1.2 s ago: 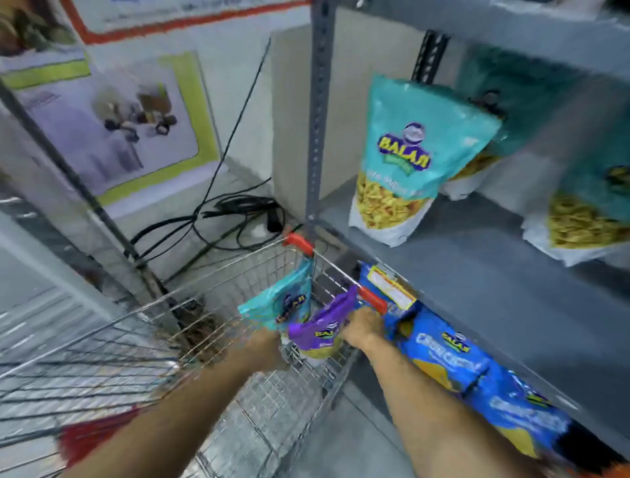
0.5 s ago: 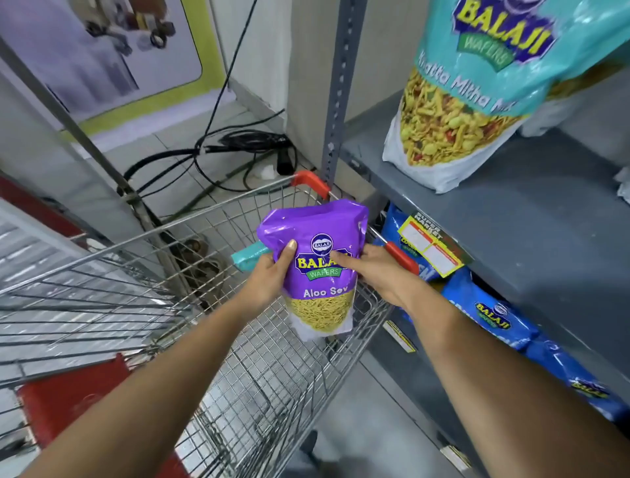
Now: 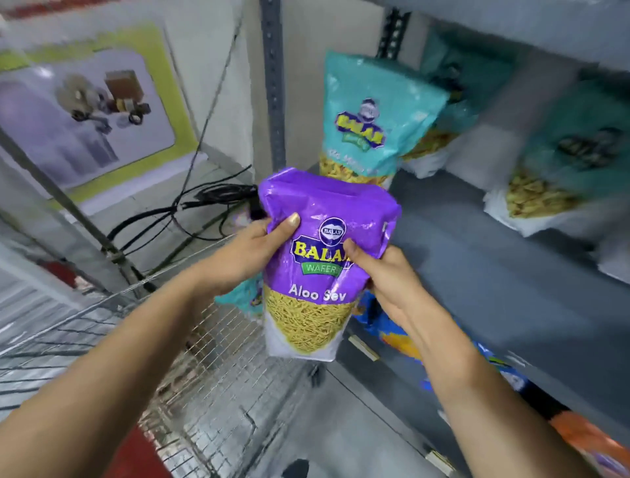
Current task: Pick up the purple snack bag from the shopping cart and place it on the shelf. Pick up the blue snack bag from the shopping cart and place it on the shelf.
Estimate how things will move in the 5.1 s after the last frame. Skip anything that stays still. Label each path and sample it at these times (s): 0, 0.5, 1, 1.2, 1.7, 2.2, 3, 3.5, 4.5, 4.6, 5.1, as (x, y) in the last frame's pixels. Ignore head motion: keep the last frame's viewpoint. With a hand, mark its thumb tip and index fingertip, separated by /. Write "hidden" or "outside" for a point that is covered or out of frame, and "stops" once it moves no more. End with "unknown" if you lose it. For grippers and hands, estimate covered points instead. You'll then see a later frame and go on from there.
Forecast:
purple Balaji Aloo Sev snack bag: (320, 264) outside outside outside hidden hidden outside stops
teal Balaji Khatta Mitha snack bag: (244, 297) (244, 297) (244, 297) (244, 297) (244, 297) (261, 288) (345, 239) (515, 194) (514, 213) (515, 215) (520, 213)
left hand: (297, 219)/(313, 242) outside outside outside (268, 297)/(268, 299) (242, 291)/(242, 293) (321, 188)/(331, 185) (494, 144)/(496, 140) (362, 219)/(318, 180) (362, 219)/(322, 180) (362, 220)/(326, 180)
right hand: (344, 248)/(337, 247) outside outside outside (305, 294)/(310, 288) (266, 277)/(265, 274) (387, 203)/(385, 227) (584, 172)/(562, 213) (454, 268)/(490, 246) stops

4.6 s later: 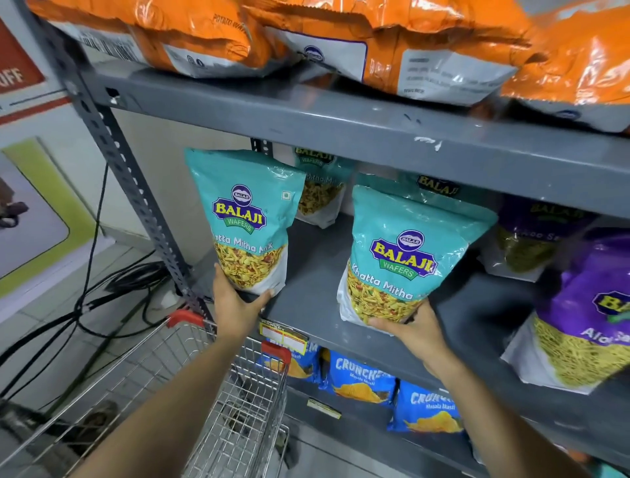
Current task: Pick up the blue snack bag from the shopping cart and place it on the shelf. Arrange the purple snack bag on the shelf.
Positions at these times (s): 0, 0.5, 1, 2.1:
purple Balaji Aloo Sev snack bag: (586, 320) (586, 320) (586, 320) (567, 303)
left hand: (274, 291)/(223, 262) (273, 292)/(227, 261) (359, 320)/(349, 330) (568, 386)/(529, 327)
right hand: (368, 323)/(397, 288) (370, 321)/(398, 285) (461, 372)/(478, 337) outside

